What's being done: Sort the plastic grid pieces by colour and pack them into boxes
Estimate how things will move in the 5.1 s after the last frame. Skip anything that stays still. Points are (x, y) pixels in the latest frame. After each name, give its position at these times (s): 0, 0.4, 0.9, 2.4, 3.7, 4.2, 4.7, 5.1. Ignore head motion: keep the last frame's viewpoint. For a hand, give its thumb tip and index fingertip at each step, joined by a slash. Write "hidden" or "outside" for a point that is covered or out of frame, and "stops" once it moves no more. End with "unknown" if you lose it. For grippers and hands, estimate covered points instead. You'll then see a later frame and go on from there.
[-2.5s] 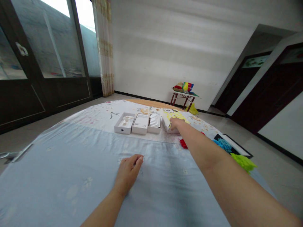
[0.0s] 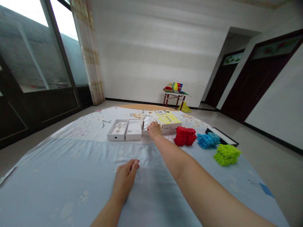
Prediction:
white rectangular cardboard box: (147, 129) (147, 147) (148, 178) (155, 184) (153, 177) stops
white plastic insert tray: (148, 122) (149, 138) (144, 163) (148, 168) (142, 144) stops
stack of lime green grid pieces: (227, 156) (227, 156) (227, 156) (227, 156) (227, 156) (227, 156) (222, 154) (203, 156)
left hand: (138, 162)/(141, 163) (135, 160)/(138, 160) (123, 153)/(126, 155) (137, 190)/(129, 153) (135, 185)/(134, 156) (134, 175)/(131, 151) (134, 177)/(133, 155) (136, 180)/(133, 155)
right hand: (148, 130)/(148, 130) (148, 149)/(148, 148) (156, 152)/(155, 145) (164, 183)/(156, 162) (187, 138)/(184, 135) unknown

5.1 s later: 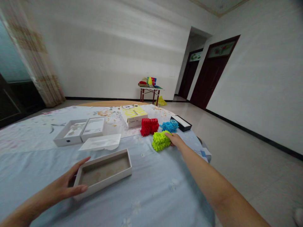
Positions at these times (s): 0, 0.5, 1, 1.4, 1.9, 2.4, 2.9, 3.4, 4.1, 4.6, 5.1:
white rectangular cardboard box: (104, 173) (105, 173) (104, 173) (105, 173) (105, 172) (105, 173) (104, 177) (102, 180) (105, 178) stops
stack of lime green grid pieces: (161, 142) (146, 147) (145, 147) (140, 151) stops
lime green grid piece: hidden hidden hidden hidden (142, 142) (141, 142) (98, 160) (88, 178) (84, 184) (89, 183) (89, 183)
left hand: (87, 182)/(88, 157) (86, 184)/(89, 157) (85, 189)/(87, 158) (84, 192)/(85, 157) (83, 193)/(86, 158) (83, 194)/(85, 158) (73, 180)/(84, 158) (69, 174)/(84, 160) (72, 177)/(85, 162) (77, 199)/(90, 161) (78, 197)/(92, 160)
right hand: (165, 134)/(166, 137) (151, 139)/(154, 142) (155, 135)/(154, 140) (139, 152)/(138, 132) (144, 153)/(136, 141) (141, 152)/(137, 138) (96, 177)/(90, 153) (91, 190)/(80, 173) (87, 187)/(81, 166) (93, 174)/(93, 177) (99, 168)/(95, 168)

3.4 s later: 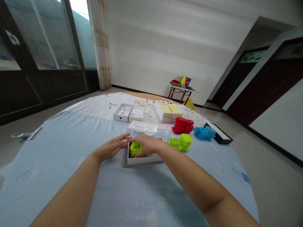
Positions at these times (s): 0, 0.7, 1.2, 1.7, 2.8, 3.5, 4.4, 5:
lime green grid piece: (186, 139) (186, 139) (186, 139) (186, 139) (186, 137) (187, 135) (165, 135) (149, 149)
left hand: (127, 140)/(133, 134) (128, 143)/(133, 136) (131, 159)/(136, 137) (131, 158)/(138, 137) (131, 142)/(132, 134) stops
right hand: (137, 158)/(130, 142) (138, 155)/(134, 137) (140, 147)/(138, 149) (145, 144)/(141, 143) (187, 145)/(181, 133) (186, 141)/(182, 129) (164, 145)/(159, 128) (150, 157)/(143, 142)

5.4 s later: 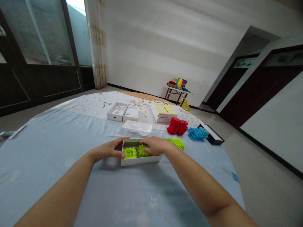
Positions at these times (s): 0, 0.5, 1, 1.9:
left hand: (125, 155)/(132, 138) (125, 157)/(131, 137) (127, 152)/(131, 137) (129, 149)/(132, 136)
right hand: (144, 150)/(139, 144) (143, 151)/(138, 147) (186, 141)/(182, 129) (184, 150)/(178, 138)

